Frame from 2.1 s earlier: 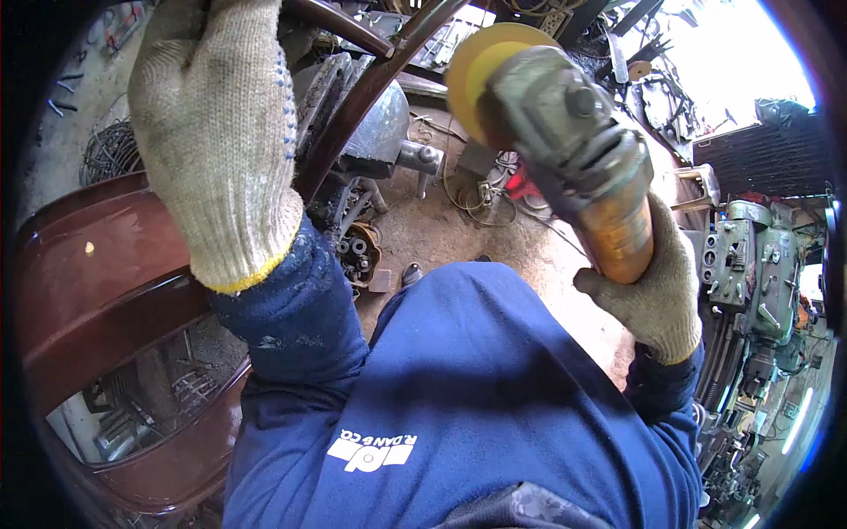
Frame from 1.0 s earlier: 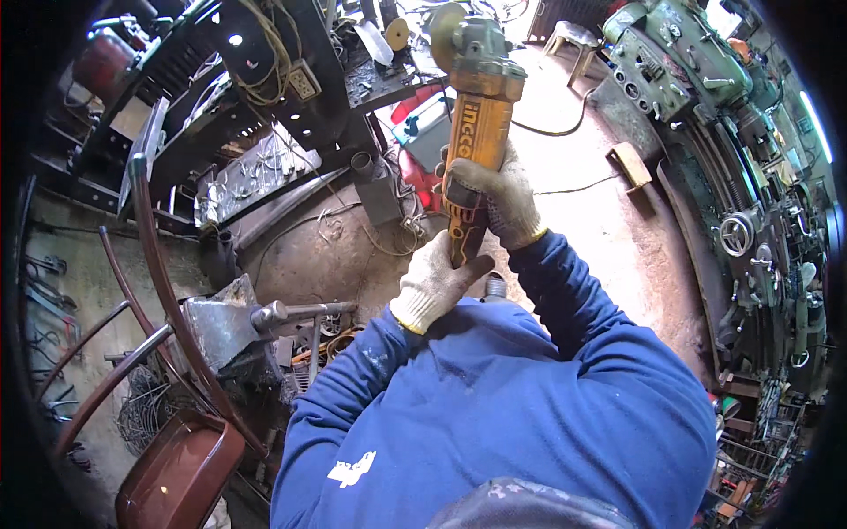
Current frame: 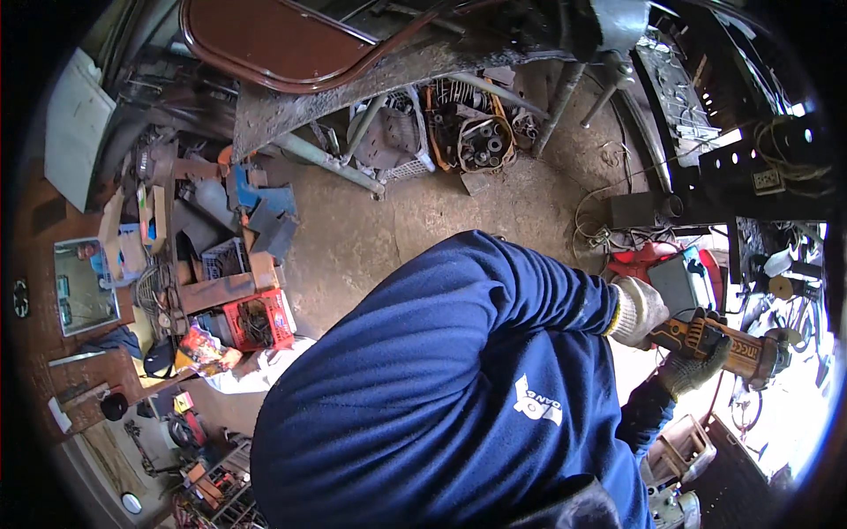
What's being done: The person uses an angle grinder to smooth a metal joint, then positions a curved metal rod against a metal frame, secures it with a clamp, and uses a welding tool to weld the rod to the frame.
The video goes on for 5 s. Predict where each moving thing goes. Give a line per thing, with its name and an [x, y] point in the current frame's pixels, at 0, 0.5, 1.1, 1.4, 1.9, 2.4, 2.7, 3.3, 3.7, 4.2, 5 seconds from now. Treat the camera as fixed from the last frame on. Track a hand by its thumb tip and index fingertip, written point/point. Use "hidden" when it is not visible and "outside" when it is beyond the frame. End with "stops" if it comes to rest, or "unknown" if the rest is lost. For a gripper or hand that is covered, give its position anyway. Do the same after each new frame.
orange angle grinder: [721, 346] [732, 334] [728, 339] [724, 345] [719, 347] [701, 382] [697, 415] [703, 455] [708, 454] [697, 404] hidden
left hand: [641, 348]/[645, 320] [640, 336]/[652, 306] [641, 338]/[660, 307] [644, 345]/[664, 309] [636, 348]/[660, 311] [632, 371]/[655, 353] [654, 400]/[674, 385] [677, 438]/[689, 426] [689, 426]/[694, 418] [678, 410]/[679, 385] [589, 451]/[570, 441]
right hand: [723, 343]/[718, 324] [733, 330]/[724, 307] [724, 337]/[717, 315] [725, 343]/[718, 321] [717, 342]/[707, 317] [695, 378]/[699, 360] [700, 410]/[700, 400] [707, 452]/[707, 444] [719, 443]/[707, 449] [700, 397]/[695, 399] [715, 325]/[718, 321]

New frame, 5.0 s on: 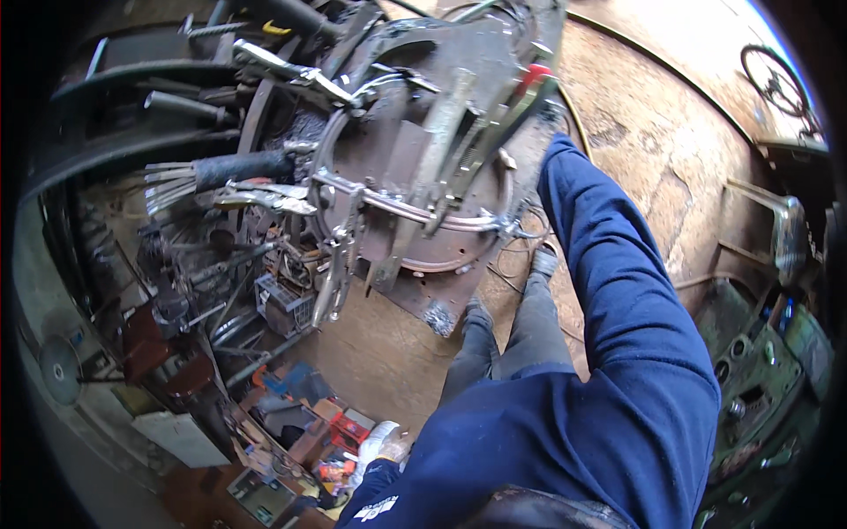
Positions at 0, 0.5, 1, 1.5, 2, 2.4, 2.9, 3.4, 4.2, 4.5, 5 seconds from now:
brown metal folding chair: [146, 341] [146, 341] [146, 341] [146, 341] [146, 341] [146, 341] [146, 341] [145, 351] [146, 356] stops
left hand: [415, 433]/[404, 428] [430, 428]/[421, 423] [428, 412]/[429, 409] [395, 389]/[395, 383] [358, 399]/[363, 394] [257, 380]/[257, 376] [124, 358]/[120, 347] [115, 351]/[122, 351] [115, 354]/[124, 357] [116, 354]/[122, 358] [114, 354]/[117, 353]
right hand: [501, 144]/[514, 122] [523, 136]/[536, 117] [566, 177]/[587, 160] [551, 296]/[554, 282] [383, 304]/[389, 293] [201, 298]/[203, 281] [103, 333]/[102, 317] [113, 320]/[107, 318] [112, 331]/[111, 315] [115, 335]/[114, 315] [117, 326]/[117, 316]

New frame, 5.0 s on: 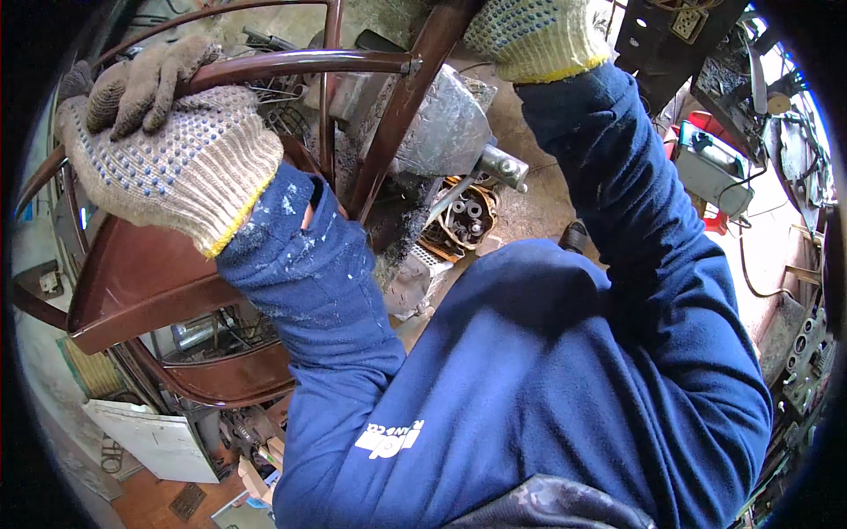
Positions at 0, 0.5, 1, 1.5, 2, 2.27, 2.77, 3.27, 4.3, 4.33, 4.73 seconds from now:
brown metal folding chair: [159, 264] [158, 265] [157, 255] [162, 262] [162, 260] [165, 251] [211, 232] [225, 220] [224, 227] stops
left hand: [76, 113]/[95, 111] [78, 107]/[81, 116] [88, 77]/[98, 81] [74, 101]/[82, 115] [72, 105]/[100, 110] [83, 101]/[102, 79] [147, 29]/[144, 85] [163, 85]/[131, 118] [168, 99]/[228, 18] [167, 96]/[227, 16] [175, 105]/[224, 15]

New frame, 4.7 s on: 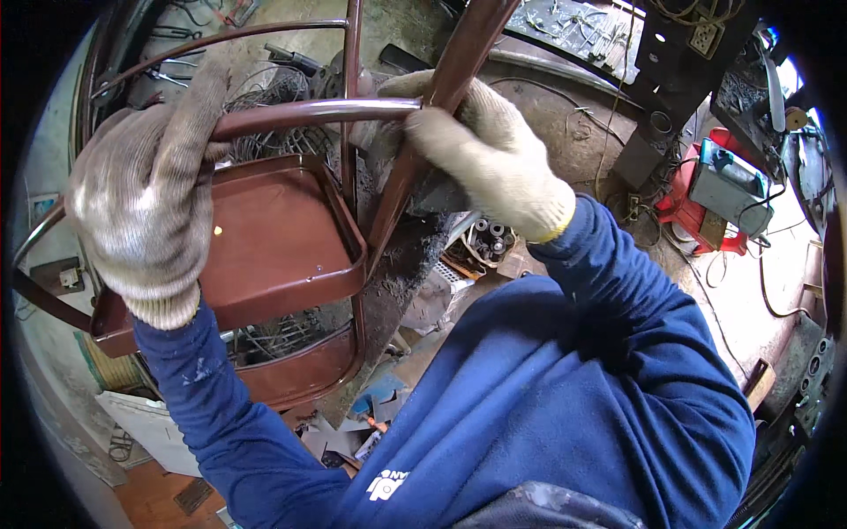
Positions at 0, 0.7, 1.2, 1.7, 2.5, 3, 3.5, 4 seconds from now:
left hand: [194, 142]/[229, 64] [192, 147]/[198, 84] [173, 157]/[200, 86] [180, 159]/[215, 81] [175, 155]/[214, 86] [182, 158]/[217, 87] [179, 166]/[209, 98] [174, 166]/[214, 88]
right hand: [407, 122]/[391, 102] [534, 1]/[357, 90] [500, 22]/[369, 85] [429, 84]/[382, 68] [514, 45]/[411, 57] [402, 109]/[388, 74] [408, 126]/[387, 93] [390, 138]/[385, 101]

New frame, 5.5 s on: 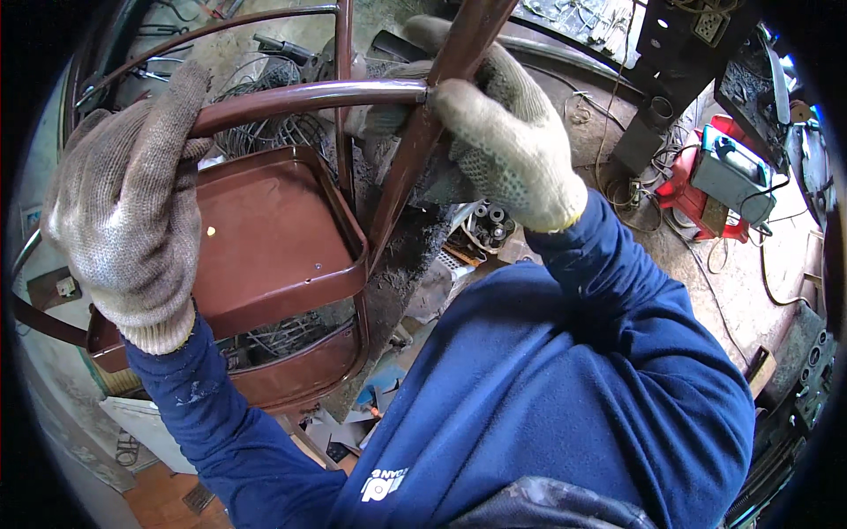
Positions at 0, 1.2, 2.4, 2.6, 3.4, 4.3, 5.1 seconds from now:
brown metal folding chair: [249, 245] [250, 246] [246, 221] stops
left hand: [164, 167]/[199, 80] [167, 142]/[204, 77] [157, 149]/[168, 99] [154, 130]/[161, 84] [167, 151]/[165, 110] [372, 367]/[295, 370] [502, 321]/[477, 326]
right hand: [437, 95]/[424, 31] [476, 57]/[428, 48] [633, 83]/[590, 58] [706, 123]/[680, 105] unknown

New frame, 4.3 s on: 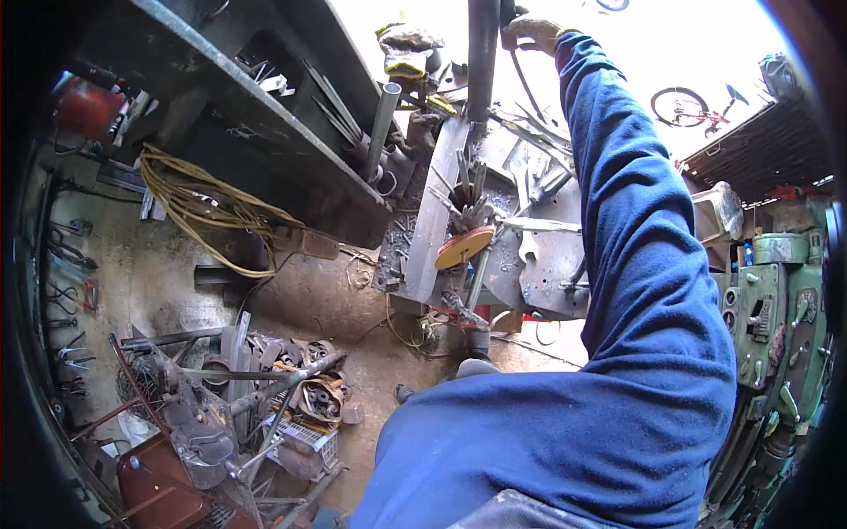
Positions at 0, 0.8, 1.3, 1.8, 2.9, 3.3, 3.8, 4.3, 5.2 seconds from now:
brown metal folding chair: [159, 487] [159, 487] [159, 487] [159, 487] [159, 487] [159, 487] [175, 493] stops
dark corded power tool: [507, 16] [723, 160] [786, 271] [613, 449] [313, 469] [208, 482] [176, 468] hidden hidden
left hand: outside [293, 503]/[287, 505] [296, 474]/[297, 477] [326, 460]/[324, 451] outside/[195, 525] [174, 512]/[163, 514] [151, 481]/[148, 478] [157, 476]/[154, 471] [158, 477]/[157, 473]
right hand: [501, 21]/[506, 19] outside [748, 245]/[757, 241] [556, 425]/[570, 409] [320, 482]/[314, 467] [203, 481]/[189, 466] [147, 468]/[136, 464] [136, 456]/[127, 445] [139, 457]/[129, 444]

